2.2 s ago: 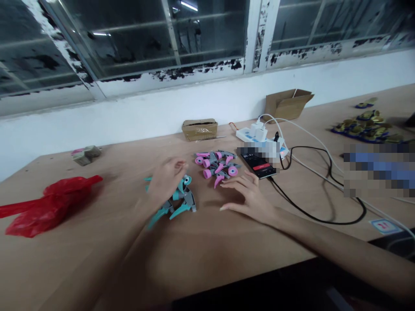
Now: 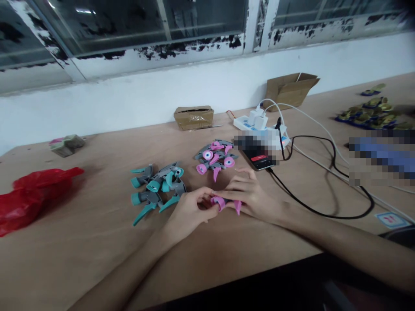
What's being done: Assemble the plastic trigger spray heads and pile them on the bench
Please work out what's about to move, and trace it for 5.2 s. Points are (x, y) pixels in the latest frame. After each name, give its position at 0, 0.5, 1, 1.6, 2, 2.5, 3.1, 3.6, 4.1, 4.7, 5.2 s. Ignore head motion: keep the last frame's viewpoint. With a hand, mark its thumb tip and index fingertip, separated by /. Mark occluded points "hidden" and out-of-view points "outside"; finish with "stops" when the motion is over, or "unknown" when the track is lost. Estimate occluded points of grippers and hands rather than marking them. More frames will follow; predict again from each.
pink and grey trigger spray head: (226, 204) (224, 204) (225, 205) (228, 196) (231, 193) (227, 197) (228, 196) (228, 200) (232, 187) (231, 195) (231, 198)
left hand: (219, 207)/(221, 202) (211, 211)/(218, 201) (214, 209)/(220, 202) (215, 202)/(212, 187) (215, 203)/(221, 190) (211, 199)/(221, 195) (209, 195)/(220, 195) (214, 198)/(215, 202) (202, 193)/(204, 195) (213, 200)/(217, 199) (213, 201)/(217, 198)
right hand: (225, 205)/(214, 195) (224, 205)/(214, 195) (226, 204)/(214, 197) (223, 200)/(216, 189) (225, 195)/(218, 184) (224, 200)/(215, 186) (224, 198)/(216, 186) (223, 203)/(216, 193) (225, 195)/(222, 184) (223, 205)/(219, 190) (223, 205)/(219, 192)

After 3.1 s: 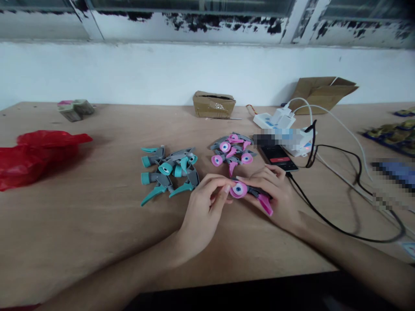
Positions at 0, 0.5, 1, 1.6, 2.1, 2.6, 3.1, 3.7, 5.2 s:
left hand: (230, 188)/(241, 190) (233, 192)/(232, 196) (223, 184)/(225, 187) (233, 194)/(240, 193) (232, 195)/(238, 193) (230, 197)/(235, 195) (231, 194)/(237, 193) (234, 196)/(239, 196) (241, 195)/(239, 192)
right hand: (242, 194)/(236, 180) (239, 199)/(233, 187) (243, 190)/(241, 178) (241, 201)/(238, 185) (241, 201)/(239, 186) (240, 201)/(236, 189) (240, 202)/(234, 189) (240, 203)/(233, 188) (239, 198)/(234, 192)

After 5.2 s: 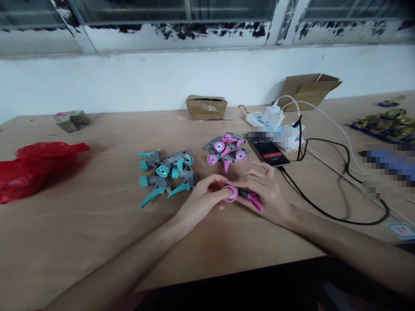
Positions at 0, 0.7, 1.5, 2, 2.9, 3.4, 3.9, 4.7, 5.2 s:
pink and grey trigger spray head: (243, 194) (240, 191) (225, 176) (191, 130) (191, 140) stops
pink and grey trigger spray head: (216, 146) (216, 146) (216, 146) (216, 146) (219, 144) (239, 172) (235, 195) (234, 211) (234, 196)
left hand: (235, 190)/(233, 188) (232, 187)/(236, 183) (214, 171)/(218, 168) (184, 125)/(185, 123) (217, 146)/(220, 147) (239, 175)/(234, 171) (230, 197)/(233, 191) (221, 217)/(230, 199) (218, 202)/(224, 188)
right hand: (234, 194)/(229, 188) (235, 190)/(230, 185) (230, 201)/(235, 165) (230, 191)/(234, 166) (233, 184)/(236, 163) (234, 193)/(237, 169) (231, 204)/(226, 186) (230, 220)/(223, 202) (231, 205)/(224, 185)

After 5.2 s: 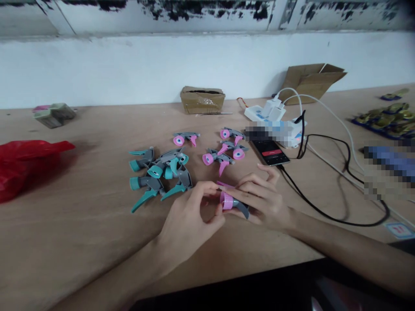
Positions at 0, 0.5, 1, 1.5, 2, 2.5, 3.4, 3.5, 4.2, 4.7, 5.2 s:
left hand: (214, 206)/(220, 192) (205, 190)/(209, 192) (220, 199)/(223, 204) (218, 198)/(216, 198) (219, 201)/(226, 196) (220, 201)/(226, 198) (223, 207)/(221, 207) (223, 204)/(223, 205) (227, 210)/(222, 213) (229, 220)/(231, 206) (231, 220)/(230, 211)
right hand: (228, 209)/(221, 189) (229, 201)/(224, 183) (228, 201)/(226, 188) (227, 205)/(223, 191) (226, 207)/(224, 192) (226, 207)/(224, 193) (226, 210)/(225, 203) (227, 208)/(226, 200) (229, 215)/(227, 203) (229, 215)/(227, 198) (229, 215)/(224, 197)

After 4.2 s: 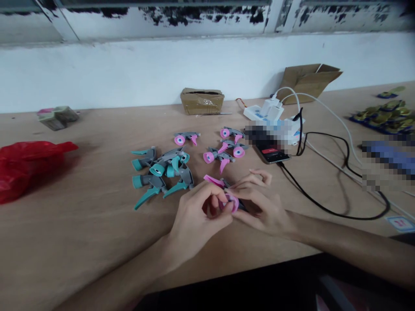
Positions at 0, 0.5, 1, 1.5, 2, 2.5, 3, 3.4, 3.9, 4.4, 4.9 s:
pink and grey trigger spray head: (231, 199) (232, 199) (229, 200) (229, 199) (229, 197) (229, 195) (190, 134) (197, 148) stops
pink and grey trigger spray head: (217, 156) (217, 156) (217, 156) (217, 156) (217, 156) (217, 156) (217, 156) (217, 156) (215, 154) (237, 187) (234, 200)
left hand: (229, 205)/(224, 207) (231, 215)/(233, 201) (232, 214)/(232, 205) (232, 212)/(234, 206) (229, 210)/(232, 209) (228, 211)/(230, 207) (231, 224)/(233, 223) (230, 216)/(229, 219) (226, 209)/(226, 210) (218, 191)/(217, 179) (226, 203)/(225, 191)
right hand: (231, 210)/(229, 198) (231, 210)/(229, 193) (231, 210)/(225, 192) (232, 209)/(225, 192) (232, 206)/(226, 191) (229, 207)/(225, 192) (183, 147)/(190, 137) (201, 145)/(204, 139) (206, 163)/(205, 153) (230, 200)/(226, 184) (225, 213)/(223, 197)

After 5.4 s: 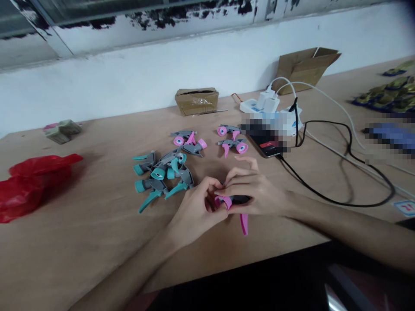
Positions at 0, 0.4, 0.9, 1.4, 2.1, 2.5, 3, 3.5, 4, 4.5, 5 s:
pink and grey trigger spray head: (235, 202) (233, 202) (232, 198) (231, 195) (231, 193) (232, 193) (232, 195) (233, 196) (233, 197) (230, 197) (234, 206)
left hand: (226, 205)/(225, 191) (224, 204)/(225, 194) (218, 200)/(215, 194) (213, 198)/(214, 205) (216, 191)/(214, 202) (218, 193)/(210, 201) (216, 198)/(217, 195) (219, 197)/(218, 198) (217, 200)/(219, 200) (221, 199)/(224, 193) (228, 213)/(230, 204)
right hand: (225, 210)/(223, 201) (224, 208)/(224, 200) (224, 197)/(222, 192) (220, 197)/(221, 189) (222, 202)/(221, 183) (223, 205)/(221, 187) (223, 206)/(222, 189) (224, 202)/(221, 190) (221, 210)/(221, 195) (225, 209)/(219, 191) (234, 218)/(222, 203)

